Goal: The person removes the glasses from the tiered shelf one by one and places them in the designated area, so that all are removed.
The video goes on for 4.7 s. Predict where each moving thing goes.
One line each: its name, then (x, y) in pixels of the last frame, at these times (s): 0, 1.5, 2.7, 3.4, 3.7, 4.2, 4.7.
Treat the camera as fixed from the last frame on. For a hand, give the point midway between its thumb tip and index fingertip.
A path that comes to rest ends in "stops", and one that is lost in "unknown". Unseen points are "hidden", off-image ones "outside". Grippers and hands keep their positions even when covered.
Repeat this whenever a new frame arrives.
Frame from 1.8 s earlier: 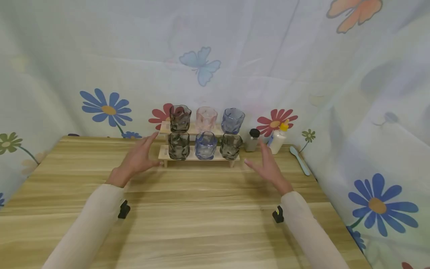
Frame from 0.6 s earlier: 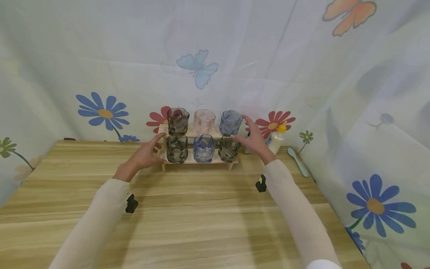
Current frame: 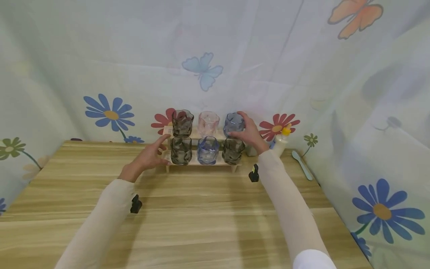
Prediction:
blue glass cup: (234, 125) (236, 125) (251, 130) (260, 143) (262, 150) (260, 162) (257, 172)
right hand: (229, 123) (229, 122) (244, 127) (252, 140) (255, 147) (253, 158) (250, 167)

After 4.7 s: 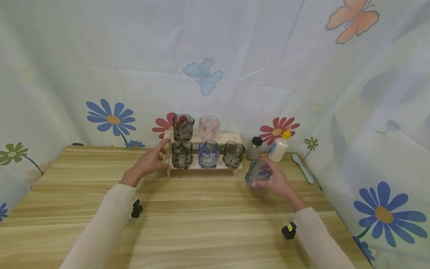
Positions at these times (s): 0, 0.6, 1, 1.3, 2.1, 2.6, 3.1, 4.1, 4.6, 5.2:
blue glass cup: (258, 175) (256, 181) (256, 182) (256, 181) (254, 184) stops
right hand: (250, 170) (248, 175) (248, 176) (248, 177) (249, 167) (239, 148) (226, 135) (206, 127) (203, 126) (200, 125)

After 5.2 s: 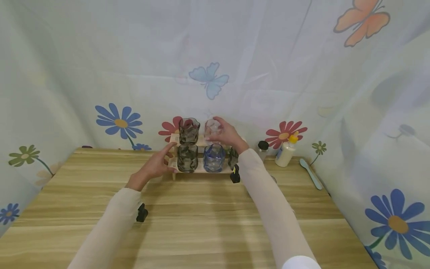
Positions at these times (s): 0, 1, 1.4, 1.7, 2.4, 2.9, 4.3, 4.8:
pink glass cup: (214, 131) (214, 131) (214, 130) (217, 128) (227, 127) (234, 132) (268, 153) (279, 160)
right hand: (206, 128) (206, 129) (206, 128) (208, 126) (218, 124) (225, 129) (259, 149) (269, 157)

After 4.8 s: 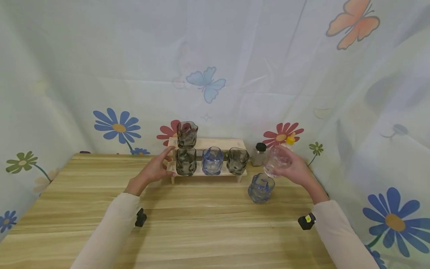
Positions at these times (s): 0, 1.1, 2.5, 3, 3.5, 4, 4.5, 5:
pink glass cup: (277, 161) (287, 178) (285, 186) stops
right hand: (267, 158) (278, 173) (275, 181) (275, 181) (277, 179) (269, 165) (241, 146) (220, 138)

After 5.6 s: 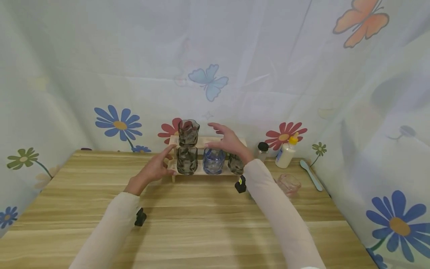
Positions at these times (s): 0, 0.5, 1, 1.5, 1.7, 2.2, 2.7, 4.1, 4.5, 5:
smoky gray glass cup: (189, 133) (189, 133) (189, 133) (188, 133) (188, 133) (187, 132) (190, 132) (221, 131) (234, 135) (250, 140)
right hand: (203, 134) (190, 133) (181, 133) (178, 132) (179, 130) (180, 129) (181, 129) (212, 127) (225, 132) (240, 137)

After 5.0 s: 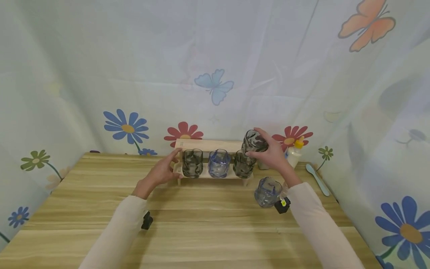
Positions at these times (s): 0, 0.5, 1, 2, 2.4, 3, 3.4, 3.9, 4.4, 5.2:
smoky gray glass cup: (255, 143) (269, 149) (286, 156) (311, 170) (316, 174) (314, 185) (313, 188) stops
right hand: (245, 140) (259, 146) (276, 152) (303, 163) (308, 168) (305, 179) (304, 183) (303, 184) (304, 184) (300, 170)

